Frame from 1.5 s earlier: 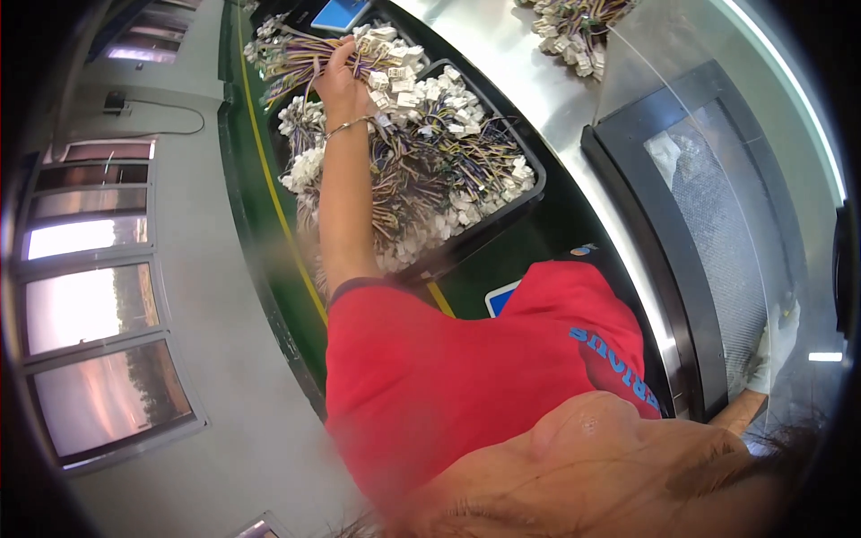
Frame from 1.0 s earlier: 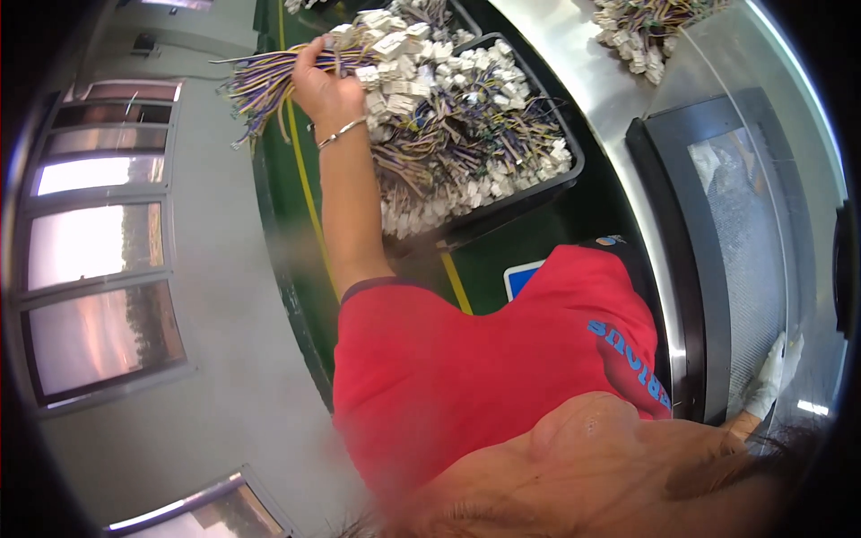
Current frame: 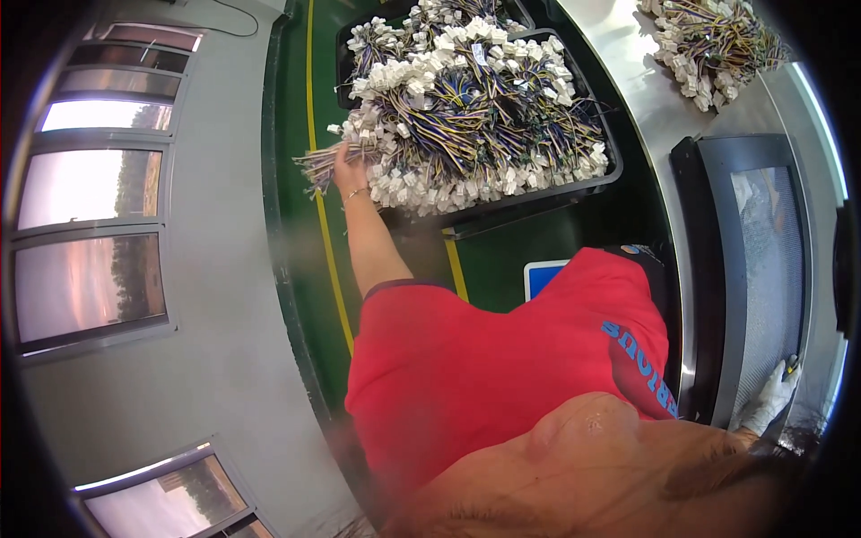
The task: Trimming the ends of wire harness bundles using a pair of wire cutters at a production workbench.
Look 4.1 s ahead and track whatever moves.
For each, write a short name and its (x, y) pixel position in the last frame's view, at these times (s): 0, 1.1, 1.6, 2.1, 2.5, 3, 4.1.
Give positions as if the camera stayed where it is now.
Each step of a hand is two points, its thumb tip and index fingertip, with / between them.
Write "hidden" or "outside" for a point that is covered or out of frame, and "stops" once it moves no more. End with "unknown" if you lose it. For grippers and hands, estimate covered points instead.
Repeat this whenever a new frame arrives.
wire harness bundle with white connectors: (346, 161) (328, 178) (384, 157) (384, 157) hidden hidden hidden
wire harness bundle with white connectors: hidden hidden hidden outside outside outside (794, 251)
yellow-handled wire cutters: (791, 366) hidden (784, 368) (782, 371) (781, 370) (787, 351) (783, 350)
left hand: (343, 144)/(343, 138) (371, 167)/(363, 164) outside (681, 1)/outside outside unknown

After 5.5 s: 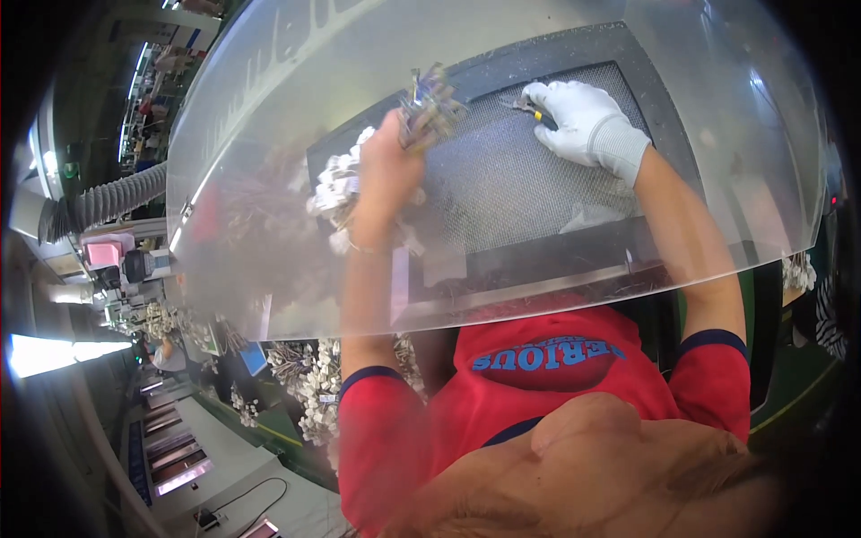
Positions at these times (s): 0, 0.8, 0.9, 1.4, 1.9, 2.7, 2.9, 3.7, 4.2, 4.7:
wire harness bundle with white connectors: (385, 156) (409, 149) (405, 146) (420, 146) (416, 147) (426, 149) (418, 150) (447, 159) stops
yellow-handled wire cutters: (533, 112) (521, 87) (523, 85) (524, 89) (526, 92) (519, 91) (528, 84) (520, 89) (535, 94) (519, 117)
left hand: (429, 126)/(414, 107) (466, 150)/(459, 144) (460, 128)/(455, 125) (481, 123)/(439, 87) (475, 146)/(442, 132) (475, 147)/(463, 127) (475, 124)/(469, 114) (488, 114)/(473, 116) (472, 109)/(464, 102) (484, 118)/(476, 106)
right hand: (546, 120)/(541, 101) (501, 109)/(501, 102) (503, 108)/(503, 100) (510, 114)/(509, 101) (509, 119)/(509, 99) (509, 113)/(507, 101) (509, 105)/(509, 94) (500, 110)/(499, 99) (522, 105)/(525, 73) (521, 127)/(524, 107)

